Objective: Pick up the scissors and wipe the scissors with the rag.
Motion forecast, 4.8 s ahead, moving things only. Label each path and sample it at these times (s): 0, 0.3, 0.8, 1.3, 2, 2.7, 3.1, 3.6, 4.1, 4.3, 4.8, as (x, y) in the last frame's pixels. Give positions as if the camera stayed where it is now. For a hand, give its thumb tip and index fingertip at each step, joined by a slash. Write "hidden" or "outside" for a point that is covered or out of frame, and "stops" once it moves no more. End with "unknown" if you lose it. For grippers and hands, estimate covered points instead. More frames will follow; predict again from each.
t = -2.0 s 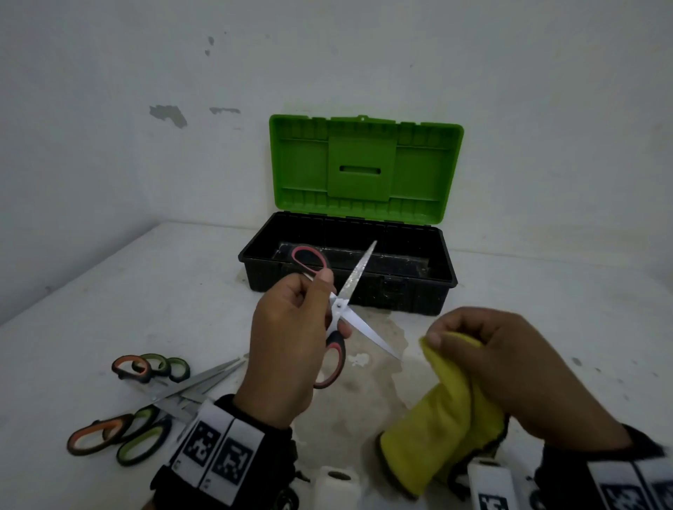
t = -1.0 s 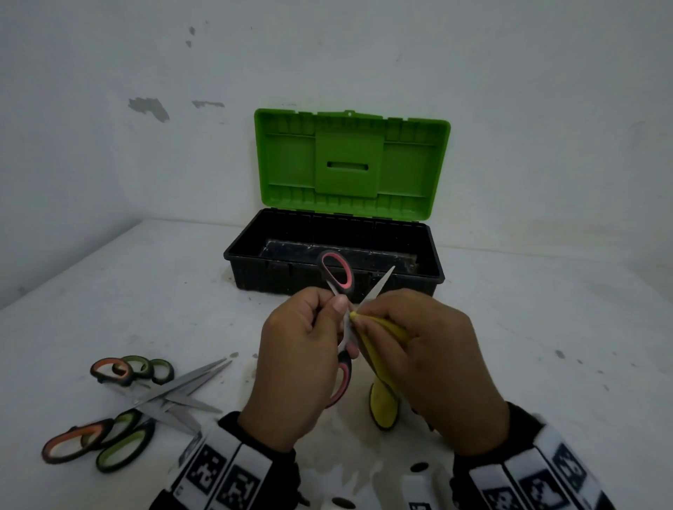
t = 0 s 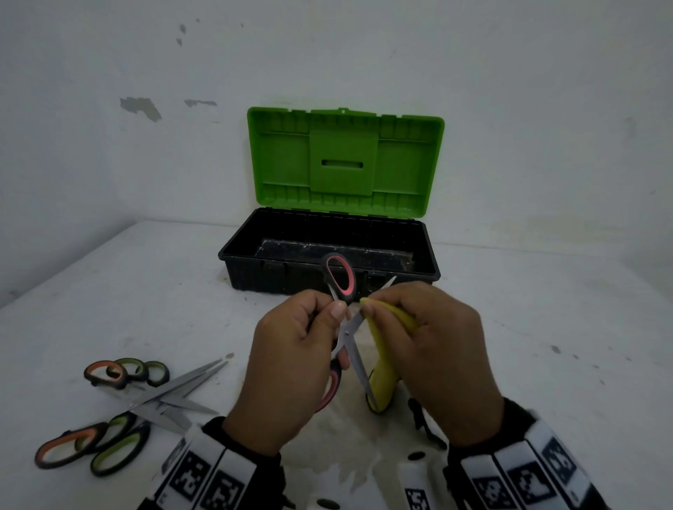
pink and black scissors: (347, 332) (345, 333) (340, 334) (343, 338) (354, 345) (354, 339) (360, 342) (365, 342) (363, 339) (361, 342) (349, 332)
yellow rag with dark trim: (385, 363) (383, 361) (406, 349) (376, 375) (419, 325) (376, 392) (385, 390) (397, 373) (388, 381) (390, 363) (412, 326)
left hand: (337, 303)/(347, 329) (337, 303)/(347, 329) (326, 308)/(345, 331) (332, 306)/(349, 341) (341, 311)/(359, 340) (346, 315)/(355, 339) (354, 320)/(361, 339) (358, 328)/(359, 349) (358, 318)/(362, 340) (353, 320)/(358, 342) (329, 307)/(341, 334)
right hand: (374, 307)/(375, 301) (376, 312)/(376, 304) (394, 290)/(391, 286) (363, 322)/(364, 316) (424, 266)/(424, 266) (366, 318)/(366, 314) (373, 316)/(373, 315) (393, 299)/(392, 305) (375, 310)/(371, 310) (385, 295)/(384, 296) (439, 267)/(435, 275)

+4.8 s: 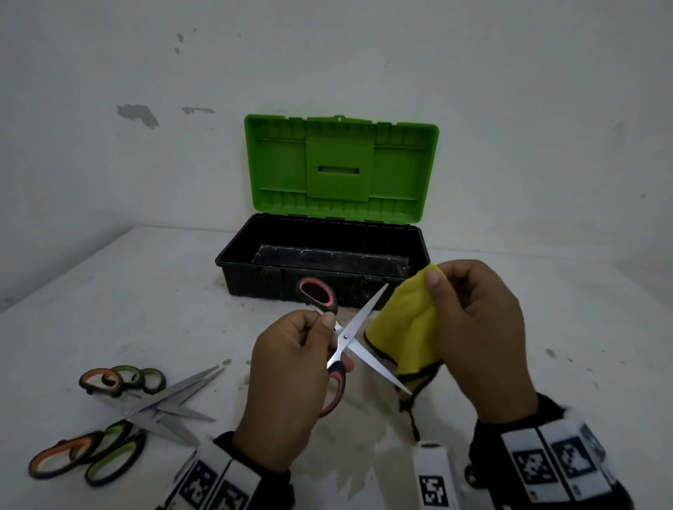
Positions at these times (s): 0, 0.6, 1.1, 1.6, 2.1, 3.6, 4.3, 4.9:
pink and black scissors: (346, 338) (339, 328) (341, 327) (324, 320) (357, 377) (337, 363) (322, 308) (343, 282)
yellow rag with dark trim: (408, 331) (362, 364) (369, 398) (408, 426) (425, 342) (411, 395) (422, 385) (413, 396)
left hand: (327, 312)/(338, 340) (325, 303)/(337, 327) (324, 306)/(334, 329) (308, 295)/(322, 318) (353, 344)/(343, 375) (327, 330)/(324, 354) (303, 287)/(310, 313) (319, 275)/(332, 292)
right hand: (434, 272)/(430, 281) (363, 339)/(373, 316) (357, 334)/(354, 364) (404, 368)/(415, 402) (430, 302)/(438, 336) (392, 359)/(380, 360) (404, 349)/(400, 339) (346, 322)/(338, 360)

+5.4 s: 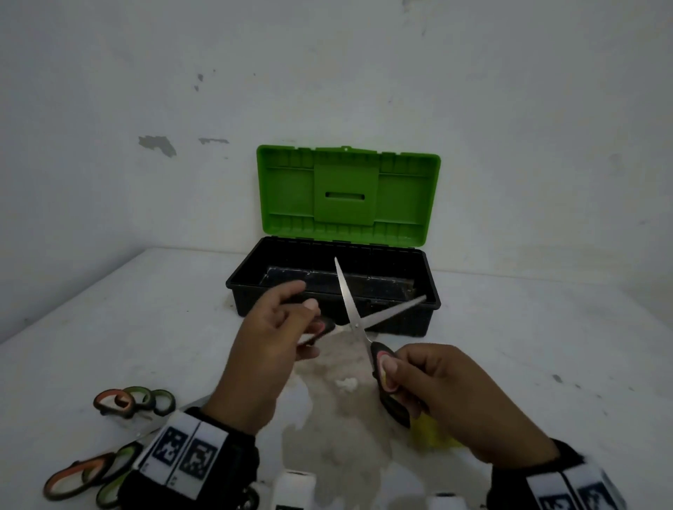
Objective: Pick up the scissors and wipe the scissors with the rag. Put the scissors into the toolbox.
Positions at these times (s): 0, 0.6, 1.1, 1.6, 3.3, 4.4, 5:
pink and black scissors: (356, 325) (349, 300) (298, 309) hidden hidden hidden hidden
orange and black scissors: (139, 437) (139, 437) (139, 437) (139, 437) hidden hidden (325, 349)
left hand: (309, 303)/(310, 287) (319, 331)/(325, 324) (280, 337)/(287, 339) unknown
right hand: (383, 355)/(392, 393) (383, 333)/(370, 348) (316, 340)/(308, 355) unknown

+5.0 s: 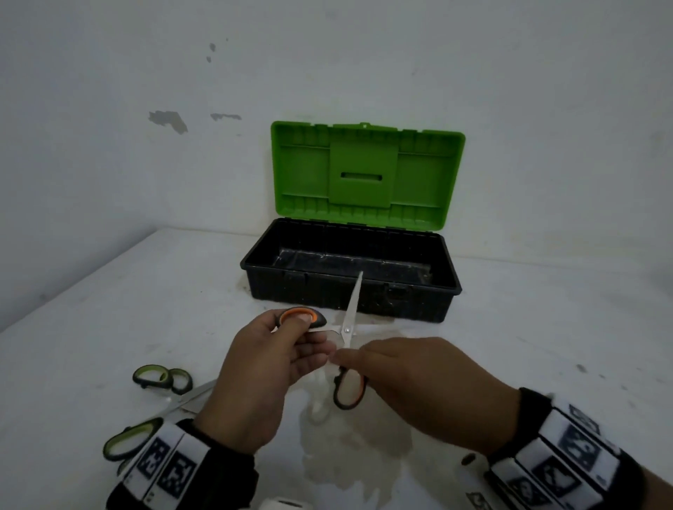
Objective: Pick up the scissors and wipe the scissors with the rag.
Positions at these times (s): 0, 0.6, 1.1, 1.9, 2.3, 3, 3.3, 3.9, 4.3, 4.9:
yellow rag with dark trim: (438, 394) (438, 394) (438, 394) (478, 389) (471, 379) (430, 341) (434, 338) (414, 340) (440, 358) (437, 366)
orange and black scissors: (347, 331) (376, 296) (358, 291) (363, 305) (361, 306) (384, 327) (388, 327) (385, 328) (381, 324) (367, 321)
left hand: (306, 316)/(317, 316) (343, 312)/(352, 307) (331, 301)/(340, 306) (334, 318)/(344, 324) (333, 320)/(342, 321) (352, 342)/(358, 341) (358, 341)/(361, 329) (356, 340)/(366, 332) (351, 338)/(362, 342) (338, 331)/(348, 335)
right hand: (373, 386)/(329, 353) (403, 341)/(391, 318) (465, 350)/(479, 349) (468, 358)/(474, 356) (454, 316)/(445, 325) (419, 319)/(418, 306) (404, 340)/(413, 310) (411, 333)/(395, 314) (430, 340)/(411, 322) (426, 331)/(414, 311)

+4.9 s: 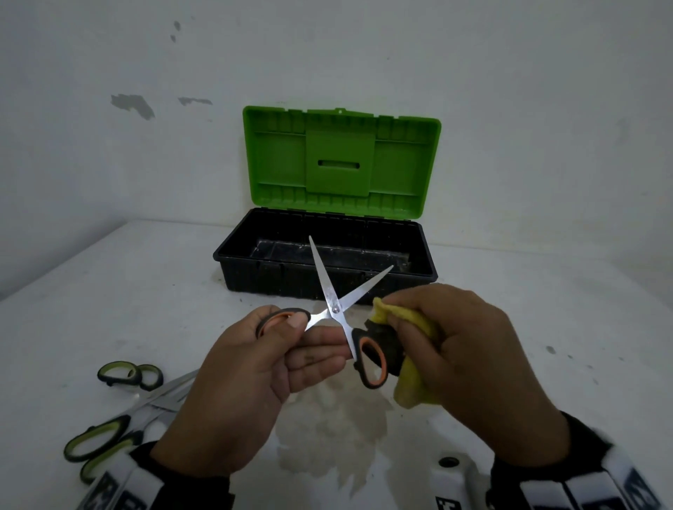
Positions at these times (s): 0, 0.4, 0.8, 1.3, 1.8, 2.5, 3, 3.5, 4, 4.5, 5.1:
yellow rag with dark trim: (405, 352) (391, 328) (395, 330) (428, 323) (392, 339) (453, 315) (398, 342) (415, 339) (400, 349) (399, 371) (397, 369)
orange and black scissors: (335, 309) (345, 316) (347, 321) (345, 323) (344, 325) (336, 321) (350, 326) (352, 328) (345, 319) (343, 326) (332, 321)
left hand: (305, 320)/(316, 324) (316, 327)/(323, 328) (318, 336)/(326, 335) (314, 340)/(325, 339) (309, 342)/(321, 340) (303, 337)/(310, 338) (322, 334)/(331, 342) (322, 338)/(329, 339) (313, 332)/(326, 333) (310, 336)/(321, 335) (300, 330)/(309, 333)
right hand: (395, 318)/(384, 298) (385, 303)/(378, 295) (390, 306)/(383, 296) (426, 286)/(422, 272) (380, 322)/(371, 293) (456, 279)/(444, 262) (389, 310)/(375, 299) (415, 302)/(396, 289) (396, 310)/(379, 298) (379, 339)/(360, 325) (380, 340)/(367, 325)

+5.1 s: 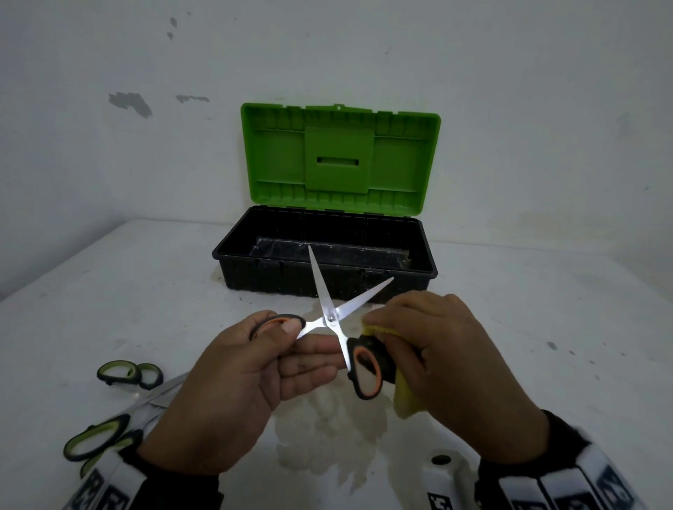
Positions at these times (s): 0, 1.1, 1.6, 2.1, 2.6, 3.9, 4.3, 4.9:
yellow rag with dark trim: (397, 366) (448, 341) (395, 413) (351, 413) (355, 422) (377, 359) (374, 365) (377, 374)
orange and black scissors: (331, 318) (330, 320) (335, 309) (326, 301) (317, 310) (341, 330) (340, 333) (335, 339)
left hand: (299, 327)/(309, 330) (299, 324)/(310, 331) (295, 298)/(308, 305) (270, 297)/(299, 295) (277, 282)/(301, 300) (323, 285)/(329, 317) (322, 287)/(328, 319) (323, 291)/(324, 328)
right hand: (380, 336)/(367, 322) (438, 296)/(424, 289) (368, 356)/(355, 352) (336, 348)/(322, 344) (336, 361)/(319, 358) (365, 320)/(359, 315) (364, 336)/(354, 319) (365, 335)/(354, 334)

